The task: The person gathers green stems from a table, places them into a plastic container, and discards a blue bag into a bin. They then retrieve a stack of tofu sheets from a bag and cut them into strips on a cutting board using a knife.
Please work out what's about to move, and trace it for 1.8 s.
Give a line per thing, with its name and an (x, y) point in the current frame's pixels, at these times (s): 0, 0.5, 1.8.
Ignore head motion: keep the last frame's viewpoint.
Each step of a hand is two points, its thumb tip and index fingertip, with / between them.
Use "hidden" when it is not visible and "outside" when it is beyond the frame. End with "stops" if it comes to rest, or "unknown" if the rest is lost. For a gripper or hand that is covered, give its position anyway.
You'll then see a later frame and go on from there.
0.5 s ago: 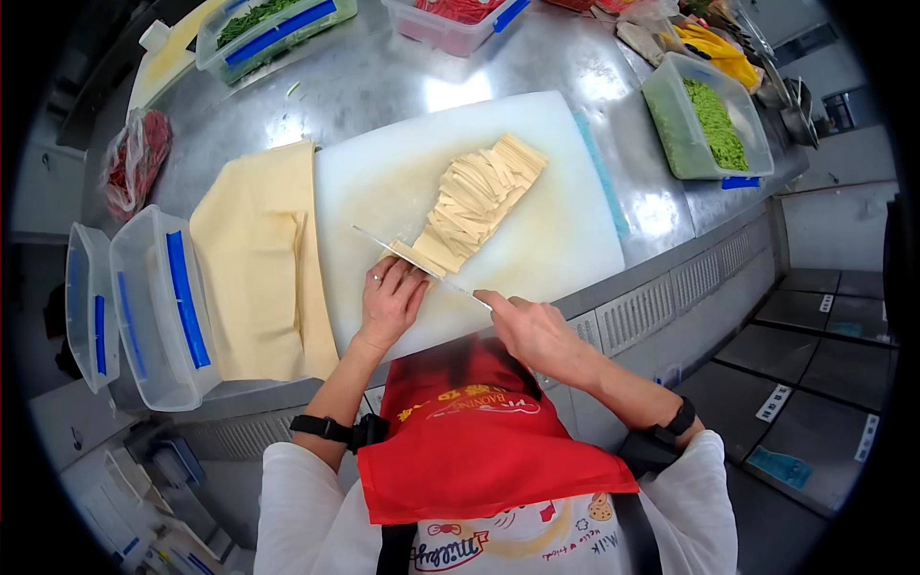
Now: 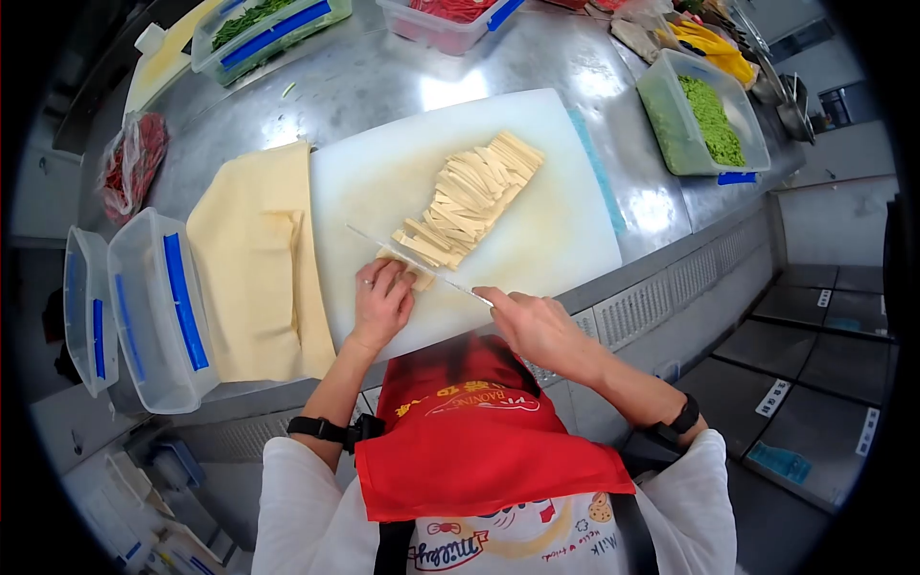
right hand: (500, 315)/(486, 292) (481, 311)/(468, 292) (501, 303)/(487, 284)

